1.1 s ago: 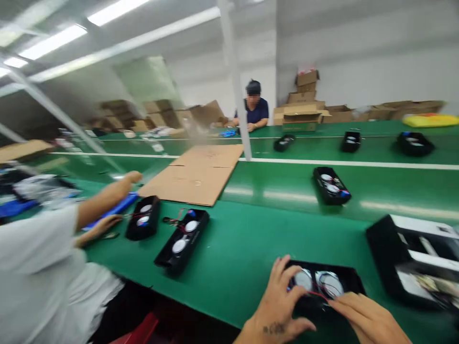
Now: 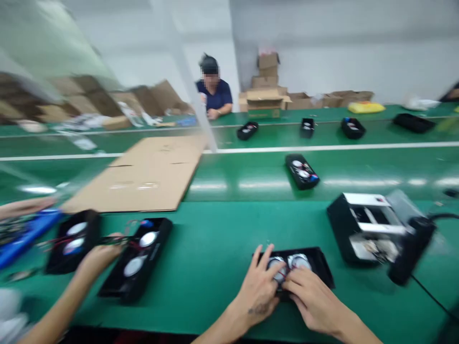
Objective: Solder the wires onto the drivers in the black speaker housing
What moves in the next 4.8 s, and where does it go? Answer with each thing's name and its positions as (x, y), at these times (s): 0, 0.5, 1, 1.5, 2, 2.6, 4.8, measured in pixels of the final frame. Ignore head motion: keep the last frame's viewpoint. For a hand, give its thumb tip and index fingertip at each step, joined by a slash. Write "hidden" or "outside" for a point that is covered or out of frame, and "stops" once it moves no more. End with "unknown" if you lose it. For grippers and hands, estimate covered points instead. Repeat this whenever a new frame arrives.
black speaker housing with two drivers: (293, 270) (296, 257) (287, 250) (286, 251) (285, 263) (291, 255) (295, 255)
black hanging electric screwdriver: (412, 250) (412, 250) (412, 250) (412, 250) (412, 250) outside (420, 278)
left hand: (283, 300)/(282, 283) (283, 285)/(273, 273) (278, 269)/(266, 257) (279, 266)/(268, 258) (281, 284)/(274, 281) (287, 276)/(284, 273) (289, 269)/(287, 271)
right hand: (295, 292)/(281, 291) (291, 268)/(274, 261) (281, 266)/(276, 252) (280, 264)/(272, 248) (402, 249)/(428, 243) (434, 241)/(446, 246) (358, 251)/(364, 242)

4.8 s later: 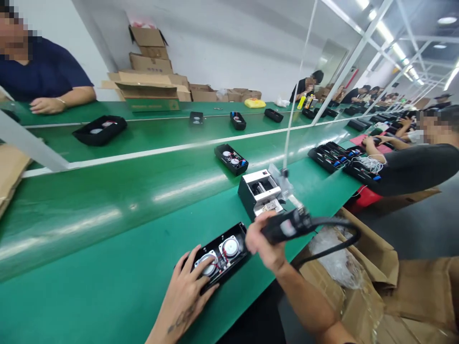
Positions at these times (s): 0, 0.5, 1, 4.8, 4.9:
black speaker housing with two drivers: (217, 259) (234, 251) (232, 246) (179, 171) (179, 171)
black speaker housing with two drivers: hidden hidden hidden (204, 278) (214, 274)
black hanging electric screwdriver: (282, 227) (284, 191) (271, 230) (278, 202) (278, 202)
left hand: (213, 278)/(212, 281) (227, 273)/(225, 263) (225, 271)/(228, 268) unknown
right hand: (247, 230)/(253, 219) (268, 197)/(275, 195) (246, 240)/(252, 227) (235, 280)/(221, 239) (244, 275)/(230, 236)

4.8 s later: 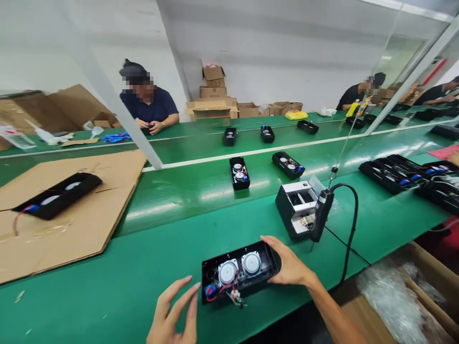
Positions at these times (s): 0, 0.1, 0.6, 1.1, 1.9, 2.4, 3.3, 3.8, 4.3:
black speaker housing with two drivers: (240, 271) (249, 270) (251, 268) (251, 266) (250, 267) (249, 266) (252, 268) (249, 258) (247, 252)
right hand: (269, 283)/(259, 238) (278, 280)/(267, 238) (257, 294)/(256, 290) (266, 289)/(259, 272) (257, 279)/(247, 285) (259, 276)/(248, 282) (261, 284)/(255, 289) (250, 284)/(244, 273) (243, 266)/(239, 252)

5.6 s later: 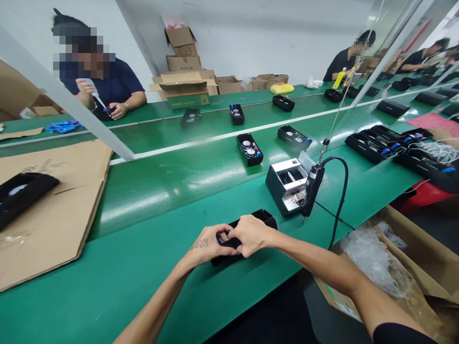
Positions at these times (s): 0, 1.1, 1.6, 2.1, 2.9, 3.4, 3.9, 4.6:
black hanging electric screwdriver: (312, 190) (326, 196) (312, 188) (284, 239) (268, 246) (268, 249) (322, 223) (321, 203)
left hand: (236, 252)/(234, 239) (236, 262)/(242, 251) (243, 257)/(247, 245) (246, 258)/(250, 246) (245, 258)/(249, 257) (243, 258)/(249, 253) (243, 257)/(249, 249) (243, 255)/(245, 254)
right hand: (239, 250)/(234, 243) (311, 193)/(316, 194) (295, 192)/(302, 194) (252, 250)/(259, 237) (239, 258)/(247, 245) (238, 258)/(246, 248) (290, 223)/(298, 217) (306, 198)/(313, 196)

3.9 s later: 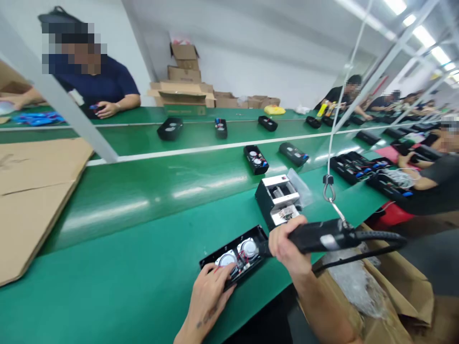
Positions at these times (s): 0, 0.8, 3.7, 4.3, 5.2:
black hanging electric screwdriver: (308, 238) (308, 219) (298, 203) (327, 226) hidden
left hand: (228, 275)/(236, 266) (228, 272)/(230, 271) (220, 275)/(226, 268) (228, 278)/(230, 270) (248, 267)/(246, 264)
right hand: (279, 237)/(287, 232) (294, 213)/(300, 212) (295, 213)/(292, 208) (308, 219)/(314, 213) unknown

